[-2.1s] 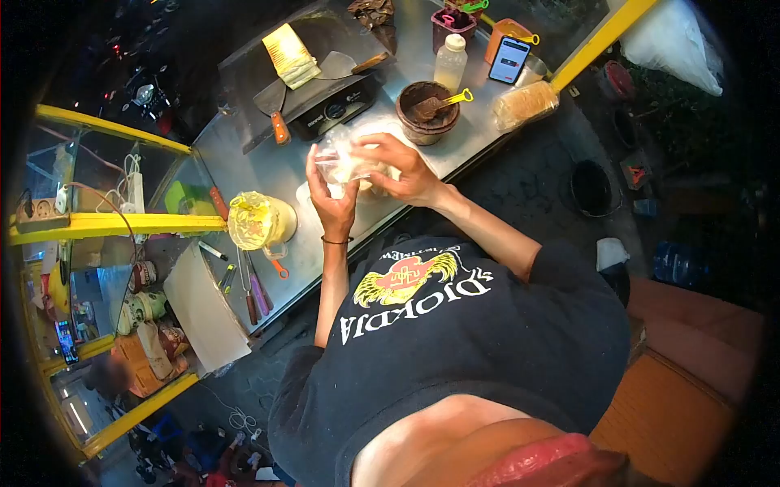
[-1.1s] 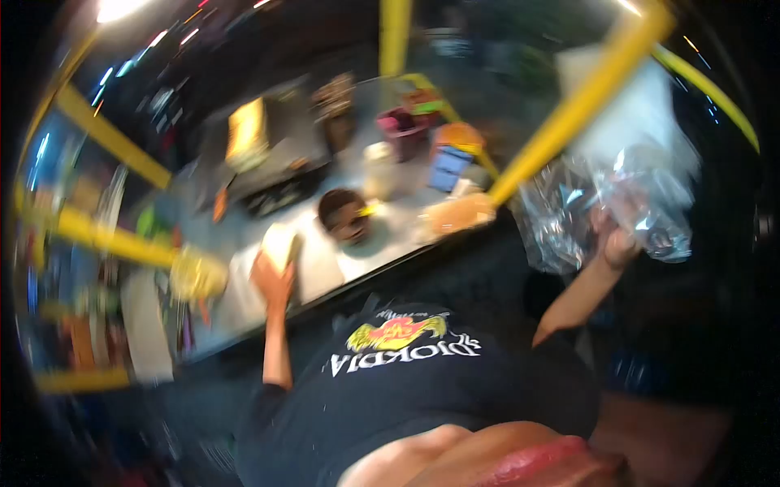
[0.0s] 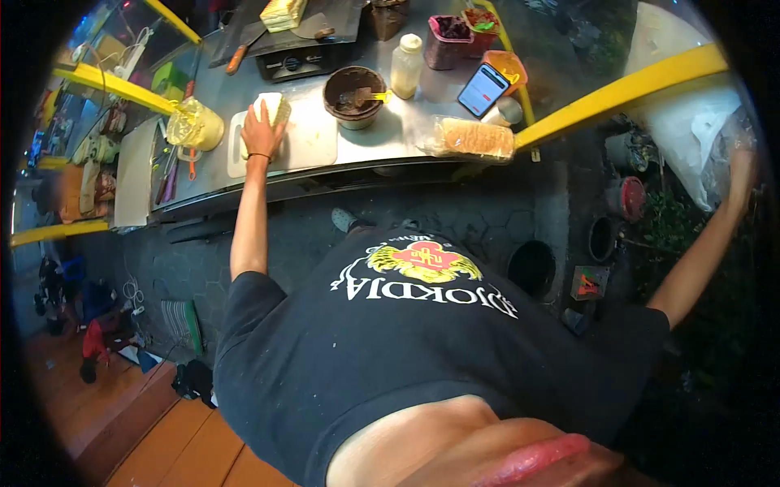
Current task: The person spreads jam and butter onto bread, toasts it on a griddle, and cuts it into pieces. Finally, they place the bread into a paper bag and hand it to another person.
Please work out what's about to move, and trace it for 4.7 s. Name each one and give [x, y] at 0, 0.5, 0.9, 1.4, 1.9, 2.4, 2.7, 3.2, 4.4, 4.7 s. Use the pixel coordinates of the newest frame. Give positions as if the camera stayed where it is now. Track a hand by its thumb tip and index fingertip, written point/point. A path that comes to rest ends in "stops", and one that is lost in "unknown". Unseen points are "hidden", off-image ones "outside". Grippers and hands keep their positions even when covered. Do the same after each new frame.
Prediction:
clear plastic bread wrapper: [735, 152] [728, 175] hidden hidden hidden hidden hidden hidden hidden hidden
metal scraper with orange wooden handle: [245, 47] [245, 47] [245, 47] [245, 47] [245, 47] [245, 47] [245, 47] [246, 23] [225, 17] [248, 12]
metal scraper with dark brown handle: [314, 34] [314, 34] [314, 34] [314, 34] [314, 34] [316, 35] [317, 35] [307, 9] outside outside
pink plastic spatula: [448, 24] [448, 24] [448, 24] [453, 22] [464, 22] [431, 20] [447, 33] stops
left hand: [282, 119]/[264, 96] [271, 115]/[259, 96] [233, 107]/[242, 111] [294, 72]/[297, 57] [438, 20]/[431, 20] outside/[372, 7] [220, 64]/[240, 71] [232, 31]/[231, 43] [205, 22]/[206, 34] [232, 17]/[230, 28]

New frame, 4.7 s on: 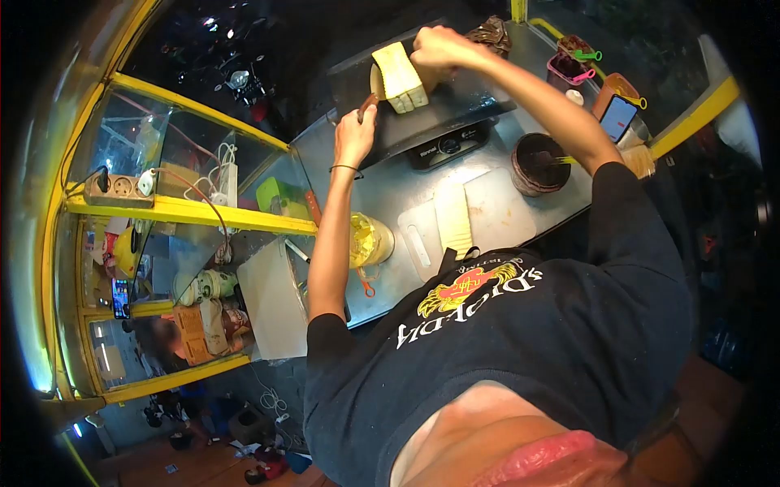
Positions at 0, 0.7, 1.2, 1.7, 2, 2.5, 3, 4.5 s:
untoasted white bread loaf: [453, 217] [453, 217] [457, 219] [440, 225] stops
buttered, toasted bread loaf: [400, 77] [418, 69] [418, 69] [418, 69] [418, 69] [418, 69] hidden hidden
metal scraper with orange wooden handle: [372, 97] [394, 99] [403, 147] stops
metal scraper with dark brown handle: [427, 67] [457, 56] [488, 97] stops
pink plastic spatula: [580, 77] [580, 77] [576, 66] [576, 78] [583, 76] [591, 102] [456, 213] [468, 248]
left hand: [374, 104]/[369, 119] [408, 105]/[398, 117] [458, 206]/[423, 194] [414, 219]/[419, 211] [417, 220]/[420, 213] [401, 228]/[413, 214] [406, 224]/[415, 207] [405, 222]/[417, 207]
right hand: [427, 55]/[432, 57] [471, 71]/[473, 69] [576, 63]/[582, 61] [573, 70]/[576, 80] [585, 73]/[584, 82] [610, 123]/[595, 124] [482, 225]/[477, 223] [492, 255]/[478, 247]

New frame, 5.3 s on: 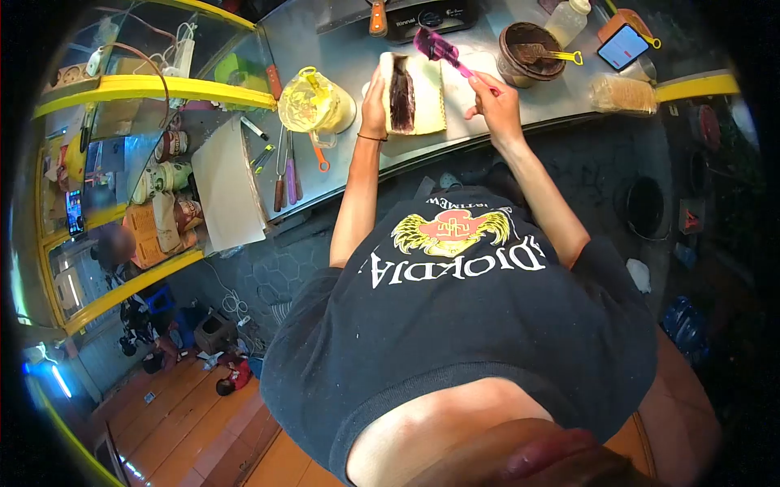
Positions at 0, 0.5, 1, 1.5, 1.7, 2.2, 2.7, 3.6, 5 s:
pink plastic spatula: [458, 66] [443, 127] [439, 99] [444, 72] [455, 75] [457, 113] [448, 85] [475, 108] [466, 123]
left hand: [380, 73]/[389, 58] [370, 82]/[389, 70] [369, 85]/[384, 71] [368, 84]/[385, 71] [371, 82]/[386, 68] [373, 80]/[389, 69] [373, 79]/[384, 65] [373, 80]/[382, 72] [372, 94]/[379, 73]
right hand: [471, 75]/[463, 68] [470, 129]/[458, 121] [461, 102]/[449, 97] [469, 70]/[457, 67] [479, 78]/[471, 71] [481, 113]/[469, 107] [477, 92]/[467, 84] [506, 121]/[495, 107] [497, 127]/[484, 117]

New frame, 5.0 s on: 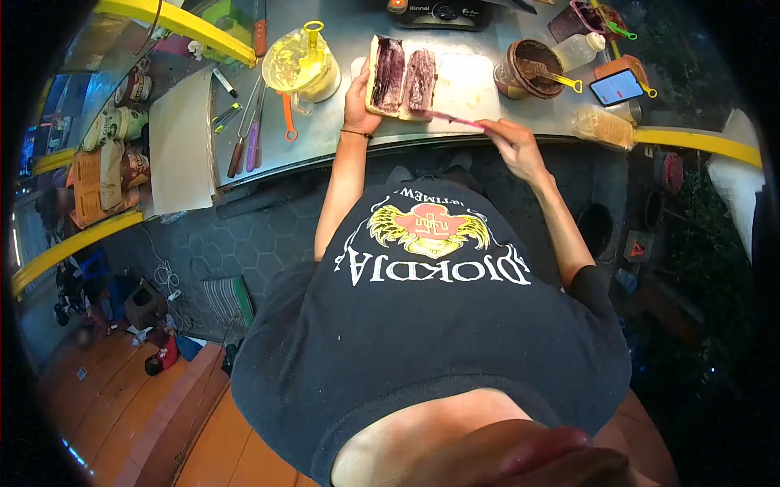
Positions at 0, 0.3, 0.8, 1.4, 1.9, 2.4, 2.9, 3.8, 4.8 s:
untoasted white bread loaf: [402, 78] [403, 77] [412, 81] [415, 80] [431, 86] [432, 88] [433, 81] [444, 81] [431, 82]
pink plastic spatula: [453, 119] [454, 129] [505, 95] [605, 27] stops
left hand: [368, 69]/[381, 50] [375, 62]/[382, 44] [399, 64]/[395, 41] [406, 73]/[399, 65] [412, 76]/[418, 62] [427, 86]/[421, 69] [426, 60]/[418, 50] [433, 61]/[426, 51] [416, 57]/[412, 54]
right hand: [490, 130]/[480, 118] [484, 141]/[474, 128] [525, 116]/[522, 106] [627, 28]/[625, 32] [428, 93]/[433, 72] [589, 51]/[582, 40] [620, 22]/[625, 30] [623, 29]/[620, 31] [639, 41]/[632, 40]

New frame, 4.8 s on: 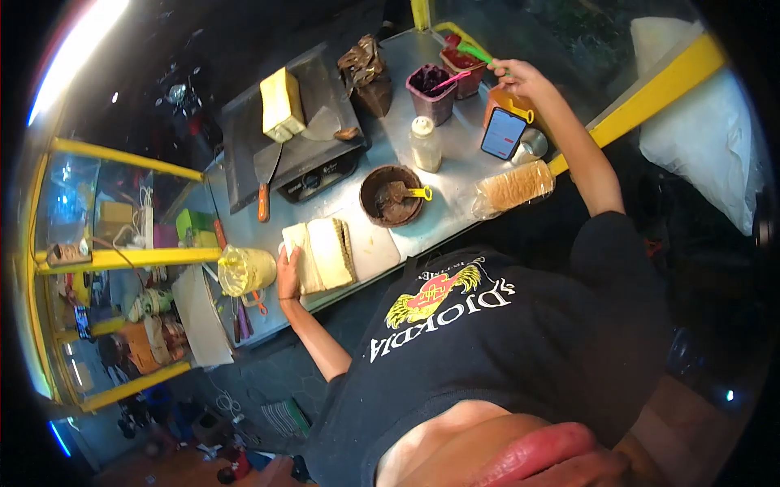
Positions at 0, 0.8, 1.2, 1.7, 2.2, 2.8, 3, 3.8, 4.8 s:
green plastic spatula: [477, 54] [311, 243] [324, 253] [322, 237] [319, 248] [348, 299] [331, 298] [330, 251] [331, 250]
left hand: [297, 245]/[298, 238] [282, 255]/[292, 240] [285, 252]/[290, 234] [286, 252]/[291, 232] [289, 254]/[295, 235] [290, 251]/[302, 235] [293, 251]/[307, 235] [289, 252]/[299, 237] [297, 244]/[296, 225]
right hand: [492, 58]/[487, 63] [330, 265]/[331, 262] [342, 275]/[337, 265] [340, 251]/[333, 242] [343, 266]/[335, 258] [357, 312]/[352, 304] [350, 321]/[340, 311] [357, 268]/[346, 259] [336, 267]/[339, 260]

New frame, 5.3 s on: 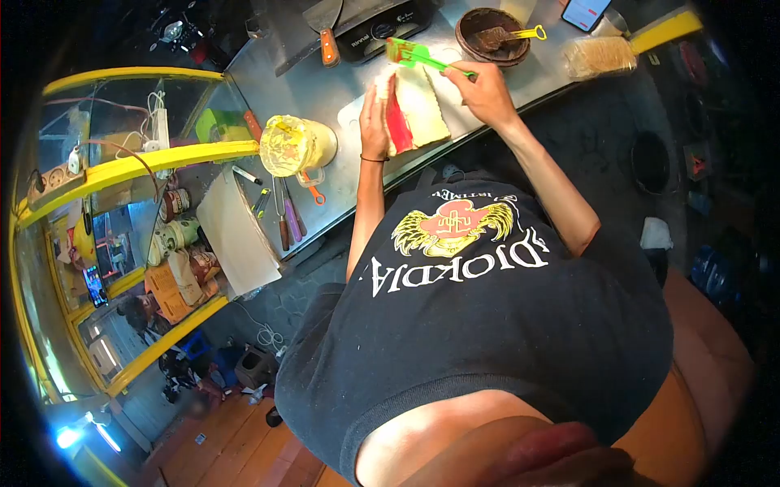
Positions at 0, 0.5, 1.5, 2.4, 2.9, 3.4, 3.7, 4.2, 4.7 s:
metal scraper with orange wooden handle: [325, 32] [325, 32] [325, 32] [325, 32] outside outside [263, 1] [246, 31] [243, 30]
green plastic spatula: [427, 60] [409, 101] [441, 91] outside stops
left hand: [380, 94]/[381, 76] [363, 113]/[380, 96] [373, 103]/[365, 84] [301, 61]/[328, 52] outside/[311, 11] [273, 1]/[274, 15] [258, 7]/[262, 18] [238, 47]/[242, 60] [237, 39]/[246, 48]
right hand: [448, 68]/[446, 71] [446, 112]/[432, 97] [476, 118]/[475, 118] outside outside outside outside outside outside

